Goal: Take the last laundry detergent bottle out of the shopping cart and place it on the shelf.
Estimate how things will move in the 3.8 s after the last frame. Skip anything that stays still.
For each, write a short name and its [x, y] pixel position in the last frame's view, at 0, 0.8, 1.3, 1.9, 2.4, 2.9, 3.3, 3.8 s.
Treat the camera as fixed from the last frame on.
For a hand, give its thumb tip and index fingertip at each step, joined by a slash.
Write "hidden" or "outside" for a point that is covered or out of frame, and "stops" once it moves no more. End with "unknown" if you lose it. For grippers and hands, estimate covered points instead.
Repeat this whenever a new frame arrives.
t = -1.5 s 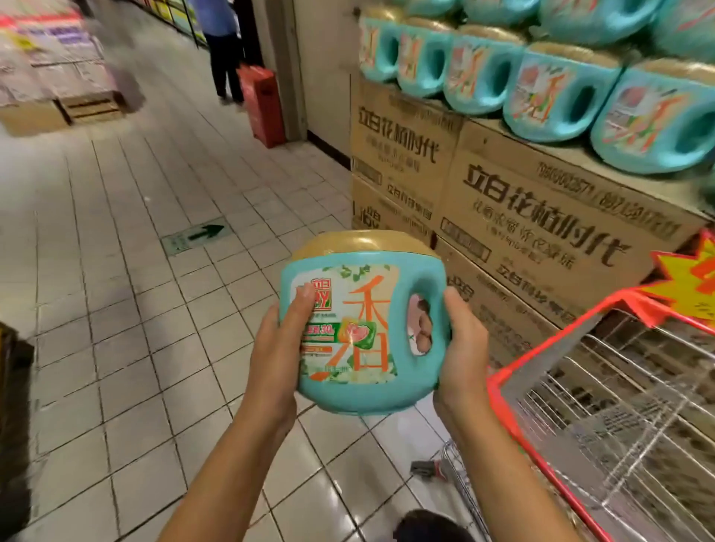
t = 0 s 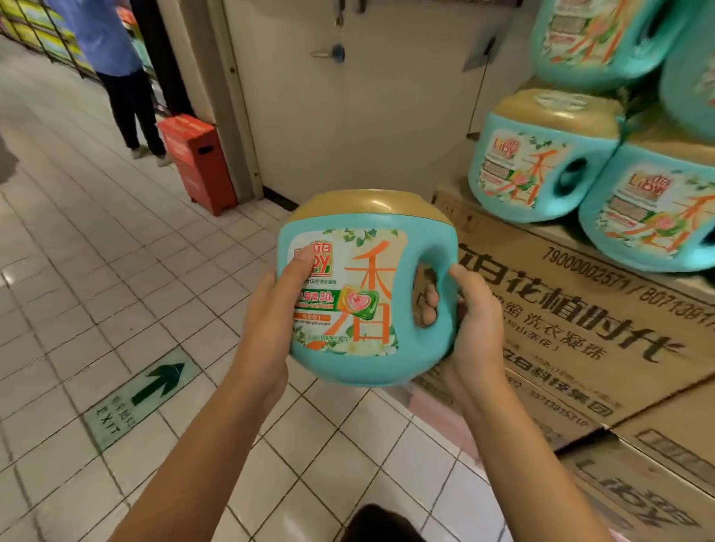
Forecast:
turquoise laundry detergent bottle with gold lid: [368, 288] [526, 41] [574, 23] [585, 19] [585, 20] [585, 17] stops
left hand: [315, 252]/[331, 255] [501, 49]/[493, 27] [547, 28]/outside [567, 30]/outside [557, 29]/[540, 1] [559, 33]/[539, 9] [561, 31]/[537, 10] [512, 89]/[506, 66]
right hand: [448, 265]/[442, 291] [637, 4]/[598, 32] [681, 2]/[647, 24] [535, 150]/[596, 150] [498, 167]/[542, 160] [498, 160]/[541, 160] [498, 159]/[543, 165] [530, 190]/[549, 186]

